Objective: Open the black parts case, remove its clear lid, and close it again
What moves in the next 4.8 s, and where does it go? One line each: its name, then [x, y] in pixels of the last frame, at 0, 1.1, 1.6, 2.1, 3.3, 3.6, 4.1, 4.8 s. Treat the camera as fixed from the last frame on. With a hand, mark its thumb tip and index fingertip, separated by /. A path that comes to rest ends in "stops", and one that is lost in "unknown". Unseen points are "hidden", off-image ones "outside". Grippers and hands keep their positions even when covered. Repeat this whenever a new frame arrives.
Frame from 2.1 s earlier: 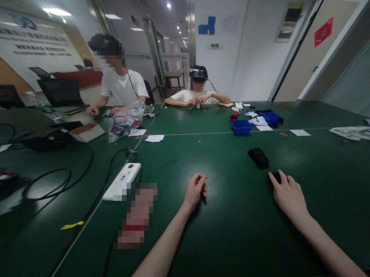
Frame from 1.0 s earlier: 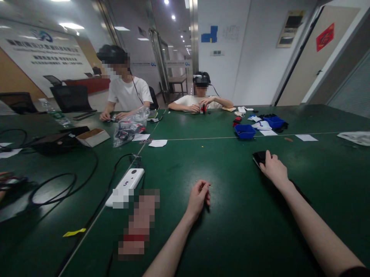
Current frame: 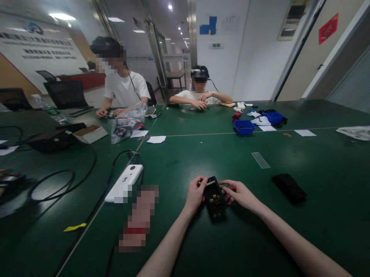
clear plastic lid: [261, 160] [238, 168] [237, 169] [232, 174] [221, 191] [219, 192] [218, 196] [218, 196]
right hand: [222, 187]/[217, 184] [235, 177]/[232, 174] [234, 176]/[236, 168] [234, 180]/[230, 171] [219, 188]/[219, 172] [215, 191]/[218, 176] stops

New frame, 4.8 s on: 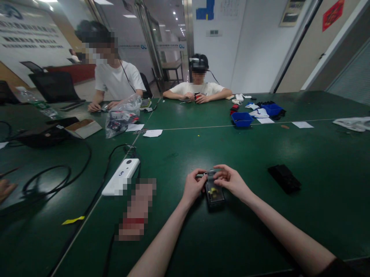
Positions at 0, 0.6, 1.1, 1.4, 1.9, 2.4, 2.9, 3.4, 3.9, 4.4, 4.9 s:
black parts case: [214, 192] [214, 191] [214, 191] [215, 190] [214, 185] [246, 148] [255, 149] [258, 152] stops
black parts case: [284, 178] [284, 178] [284, 178] [284, 178] [284, 178] [284, 178] [284, 178] [282, 171] [279, 164] [215, 185] [214, 192]
clear plastic lid: [214, 187] [214, 187] [214, 188] [215, 188] [214, 184] [240, 150] hidden hidden hidden hidden hidden
right hand: [214, 182]/[213, 170] [214, 184]/[212, 171] [214, 184]/[211, 172] [215, 184]/[213, 170] [213, 183]/[210, 169] [243, 154]/[239, 141] [253, 152]/[246, 142] [265, 165]/[271, 152] [270, 164]/[277, 152] [219, 173]/[211, 169] [218, 181]/[213, 178]

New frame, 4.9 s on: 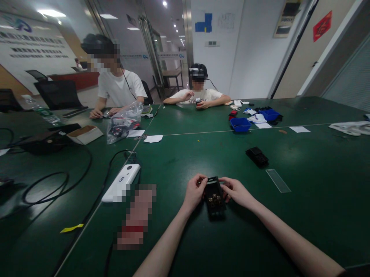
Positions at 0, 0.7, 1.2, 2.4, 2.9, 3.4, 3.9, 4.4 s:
clear plastic lid: [278, 180] [268, 173] [229, 181] [215, 193] stops
right hand: [218, 187]/[213, 183] [264, 171]/[271, 170] [231, 178]/[226, 173] [212, 189]/[212, 178] [213, 189]/[214, 176] stops

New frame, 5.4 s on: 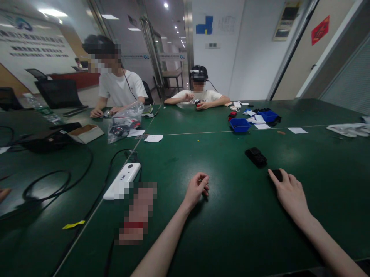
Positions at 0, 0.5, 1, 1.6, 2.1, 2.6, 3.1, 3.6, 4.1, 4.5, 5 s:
black parts case: [256, 157] [256, 157] [253, 156] [222, 171] [210, 191] [213, 195] stops
clear plastic lid: hidden hidden hidden [256, 158] [256, 158] [254, 158] [222, 171] [219, 179] [219, 180] [213, 189] [214, 191]
right hand: [280, 187]/[270, 171] [263, 173]/[264, 163] [254, 157]/[257, 149] [227, 168]/[223, 163] [216, 182]/[211, 182] [244, 164]/[249, 156] [222, 179]/[222, 174] [223, 182]/[217, 172] [219, 177]/[219, 167] [213, 186]/[213, 174] [213, 189]/[212, 176]

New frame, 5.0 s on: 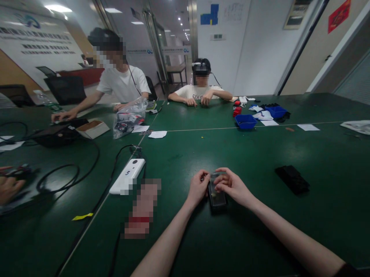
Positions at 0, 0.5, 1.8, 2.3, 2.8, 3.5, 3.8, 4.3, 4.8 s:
black parts case: [217, 194] [218, 193] [227, 167] [258, 154] stops
black parts case: [292, 178] [292, 178] [292, 178] [292, 178] [292, 178] [287, 175] [286, 173] [236, 178] [216, 194]
clear plastic lid: [218, 189] [218, 190] [225, 168] hidden hidden hidden hidden hidden hidden
left hand: [212, 175]/[211, 179] [212, 175]/[211, 178] [212, 173]/[207, 168] [212, 174]/[210, 173] [214, 176]/[212, 177] stops
right hand: [217, 187]/[216, 173] [218, 186]/[215, 174] [229, 170]/[227, 155] [261, 157]/[256, 150] [260, 161]/[254, 154] [273, 167]/[279, 155] [283, 170]/[288, 162] [237, 168]/[231, 164] [222, 181]/[217, 177]

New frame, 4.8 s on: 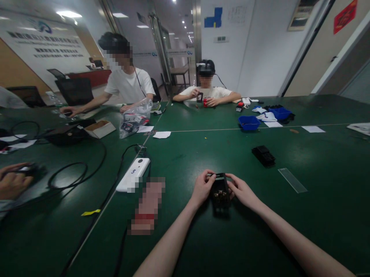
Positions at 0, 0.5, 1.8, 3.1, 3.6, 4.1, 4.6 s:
clear plastic lid: [293, 180] [293, 180] hidden [224, 189] [223, 190] [223, 191] [222, 188]
right hand: [226, 181]/[220, 177] [230, 181]/[226, 180] [238, 178]/[236, 176] [221, 187]/[219, 173] [224, 185]/[219, 174] [222, 187]/[218, 175] [222, 183]/[219, 174]

